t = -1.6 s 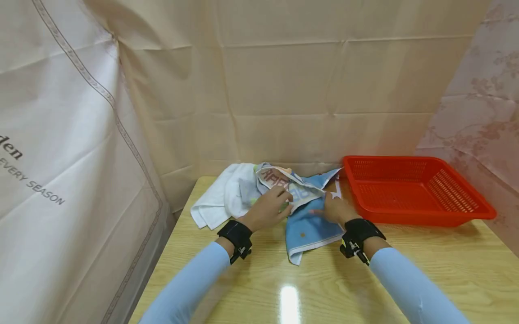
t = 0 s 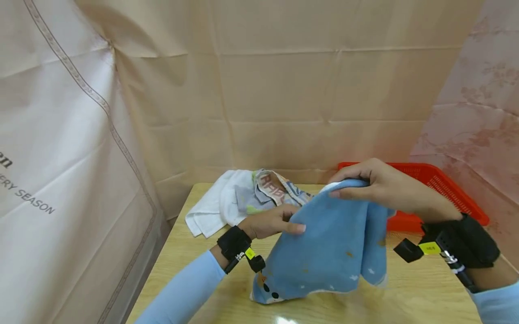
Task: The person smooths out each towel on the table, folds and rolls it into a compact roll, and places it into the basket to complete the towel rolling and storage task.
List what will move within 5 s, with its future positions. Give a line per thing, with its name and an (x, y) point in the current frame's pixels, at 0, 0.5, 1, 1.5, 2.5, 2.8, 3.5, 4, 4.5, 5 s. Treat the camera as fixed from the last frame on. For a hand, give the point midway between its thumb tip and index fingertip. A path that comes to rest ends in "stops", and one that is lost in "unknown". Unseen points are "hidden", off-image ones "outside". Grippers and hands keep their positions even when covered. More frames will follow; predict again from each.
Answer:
blue cartoon towel with white and brown back: hidden (339, 239) (316, 267) (295, 268) (292, 275) (309, 276) (315, 268) (336, 288) (336, 285) (319, 264)

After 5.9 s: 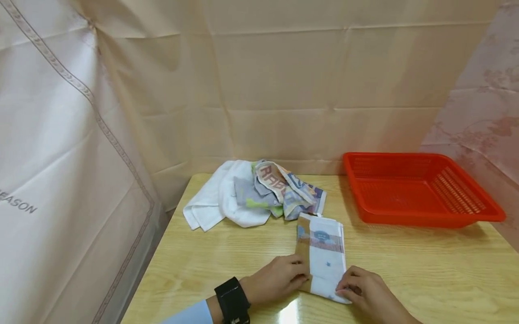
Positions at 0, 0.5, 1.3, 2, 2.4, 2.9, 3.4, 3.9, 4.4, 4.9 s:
blue cartoon towel with white and brown back: (322, 257) (322, 255) (320, 250) (320, 249) (317, 250) (319, 248) (314, 251) (314, 249) (313, 248) (314, 253)
left hand: (309, 281) (307, 289) (306, 270) (304, 268) (304, 263) (301, 266) (303, 258) (301, 256) (300, 256) (298, 254)
right hand: (337, 292) (336, 297) (338, 277) (335, 281) (333, 270) (332, 275) (331, 268) (330, 264) (329, 267) (326, 260)

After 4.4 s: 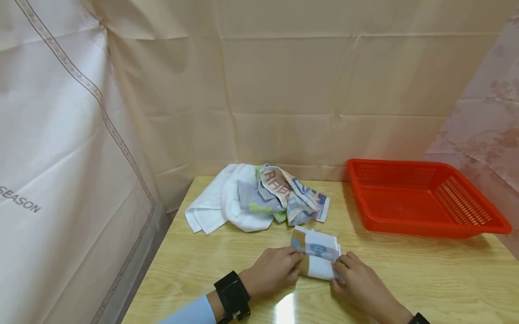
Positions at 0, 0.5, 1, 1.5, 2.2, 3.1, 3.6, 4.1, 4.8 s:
blue cartoon towel with white and brown back: (316, 254) (317, 259) (316, 259) (317, 263) (314, 259) (314, 264) (314, 262) (306, 257) (311, 243)
left hand: (303, 262) (301, 260) (299, 265) (302, 257) (300, 259) (306, 261) (303, 260) (298, 254) (304, 241)
right hand: (332, 274) (330, 267) (329, 277) (327, 267) (328, 268) (323, 266) (322, 265) (304, 257) (317, 242)

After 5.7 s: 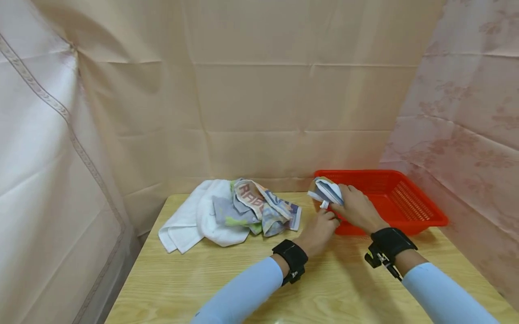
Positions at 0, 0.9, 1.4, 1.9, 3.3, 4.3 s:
blue cartoon towel with white and brown back: (329, 192) (335, 188) (339, 192) (339, 197) (334, 199) (340, 207)
left hand: (337, 226) (340, 225) (340, 225) (341, 225) (339, 227) (252, 196)
right hand: (335, 197) (343, 196) (348, 202) (350, 206) (339, 205) (313, 196)

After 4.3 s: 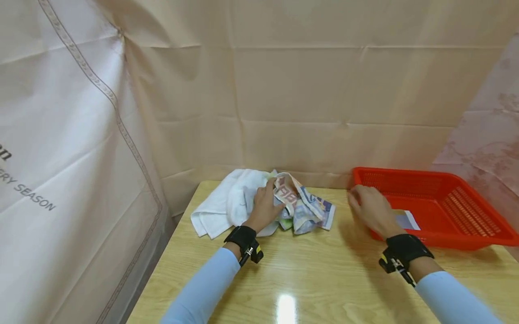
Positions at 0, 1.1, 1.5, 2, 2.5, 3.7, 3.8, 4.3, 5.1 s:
RABBIT lettered towel: (301, 203) (326, 216) (315, 253) (303, 249) (310, 285) (299, 288) (299, 288) (294, 288) (318, 290)
left hand: (283, 191) (299, 196) (323, 206) (255, 200) (205, 230) (218, 291) (221, 279) (226, 255) (246, 248)
right hand: (350, 195) (356, 172) (316, 193) (334, 244) (398, 266) (392, 319) (390, 318) (299, 272) (246, 262)

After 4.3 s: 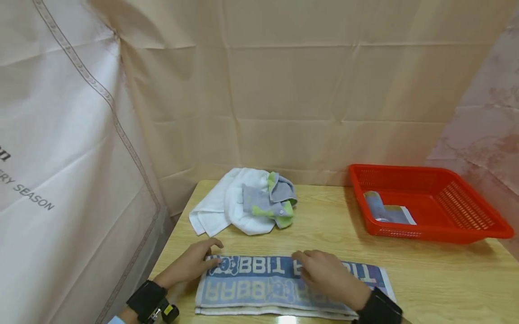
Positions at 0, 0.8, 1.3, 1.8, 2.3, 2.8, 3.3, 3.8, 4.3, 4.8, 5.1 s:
RABBIT lettered towel: (292, 284) (315, 285) (322, 285) (326, 296) (328, 292) (325, 290) (325, 267) (323, 265) (322, 259) stops
left hand: (225, 253) (244, 246) (277, 280) (290, 282) (291, 289) (290, 301) (306, 304) (303, 306) (307, 283) (306, 292) (307, 286)
right hand: (296, 268) (244, 259) (331, 256) (359, 270) (363, 258) (358, 266) (317, 250) (338, 310) (343, 290) (339, 298) (341, 292)

